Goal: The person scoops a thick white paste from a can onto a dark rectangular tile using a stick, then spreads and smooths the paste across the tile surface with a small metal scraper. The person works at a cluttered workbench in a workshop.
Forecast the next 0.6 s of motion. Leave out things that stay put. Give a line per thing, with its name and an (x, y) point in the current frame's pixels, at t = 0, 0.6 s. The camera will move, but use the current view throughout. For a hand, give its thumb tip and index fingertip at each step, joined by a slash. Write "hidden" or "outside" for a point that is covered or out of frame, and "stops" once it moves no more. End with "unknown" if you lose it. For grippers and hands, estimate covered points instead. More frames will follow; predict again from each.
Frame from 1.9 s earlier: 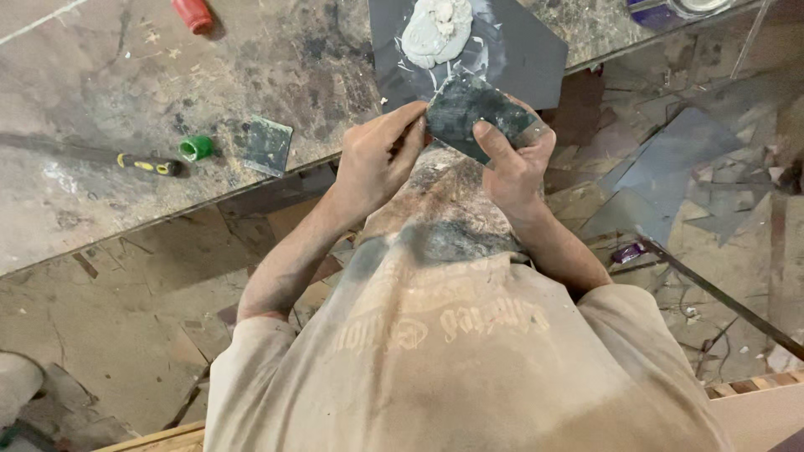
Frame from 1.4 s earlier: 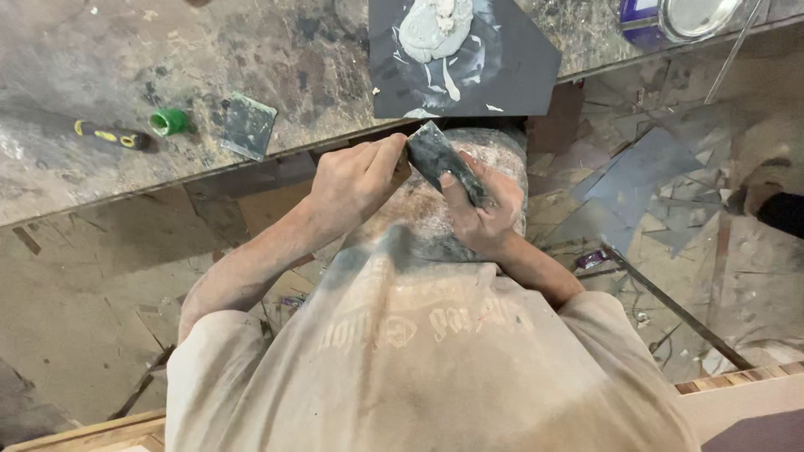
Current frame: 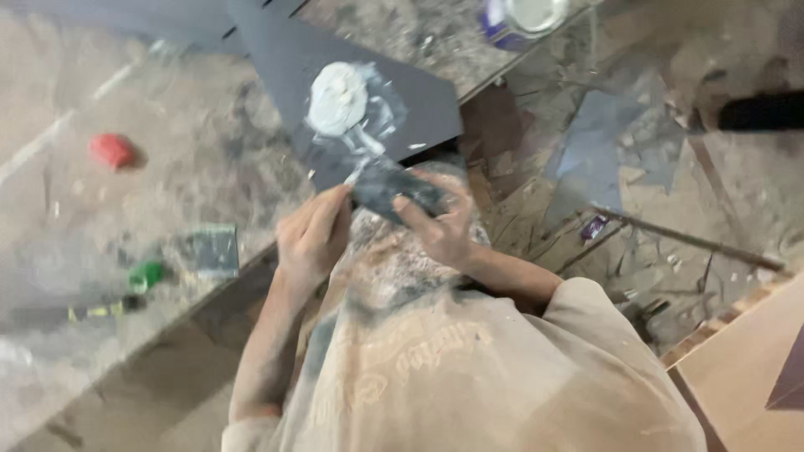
right hand: (398, 202)/(394, 184) (395, 183)/(386, 160)

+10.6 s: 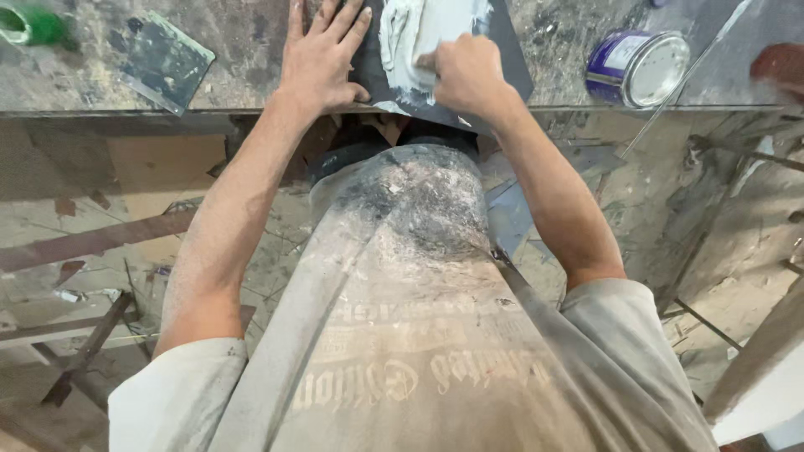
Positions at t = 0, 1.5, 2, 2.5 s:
small dark metal scraper: (427, 63) (429, 54) (423, 65) (418, 76)
left hand: (363, 98)/(363, 10) (362, 103)/(360, 44) (364, 97)/(366, 11) (372, 96)/(365, 25)
right hand: (437, 76)/(424, 62) (443, 59)/(433, 42) unknown

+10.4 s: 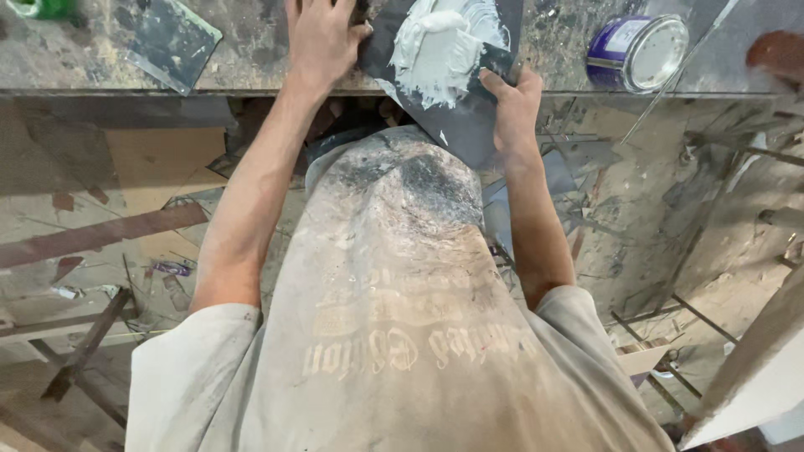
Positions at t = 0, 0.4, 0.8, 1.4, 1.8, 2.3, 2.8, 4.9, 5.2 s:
small dark metal scraper: (495, 63) (503, 81) (496, 68) (398, 24) (406, 14) (399, 37) outside (417, 37) (430, 9)
dark angular tile with white paste: (442, 48) (443, 55) (428, 17) outside outside outside outside (429, 21) (425, 10)
left hand: (366, 32)/outside (417, 138)/(420, 141) (392, 99)/(392, 92) (394, 105)/(395, 114) (402, 93)/(389, 111) (399, 98)/(387, 92) (401, 89)/(396, 98) (404, 97)/(411, 104) (403, 97)/(409, 104)
right hand: (485, 74)/(486, 67) (493, 88)/(491, 89) (484, 70)/(486, 57) (410, 38)/(398, 21) (410, 45)/(405, 30) (395, 78)/(398, 72) (391, 36)/(398, 29) (441, 36)/(421, 28) (454, 19)/outside

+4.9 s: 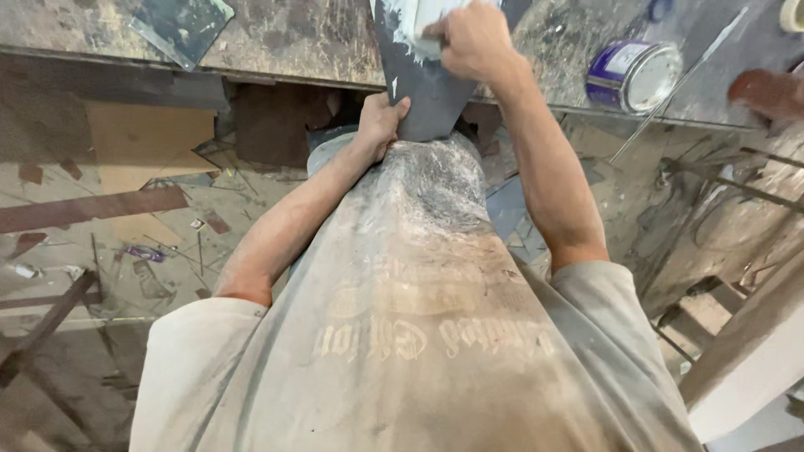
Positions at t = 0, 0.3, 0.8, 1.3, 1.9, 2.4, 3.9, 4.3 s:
small dark metal scraper: (430, 36) (445, 11) outside outside (438, 42) hidden outside (443, 50)
dark angular tile with white paste: (442, 23) (439, 11) outside (437, 2) (441, 8) (426, 8) (447, 1) (451, 6)
right hand: (453, 38)/(434, 28) (468, 22)/outside unknown

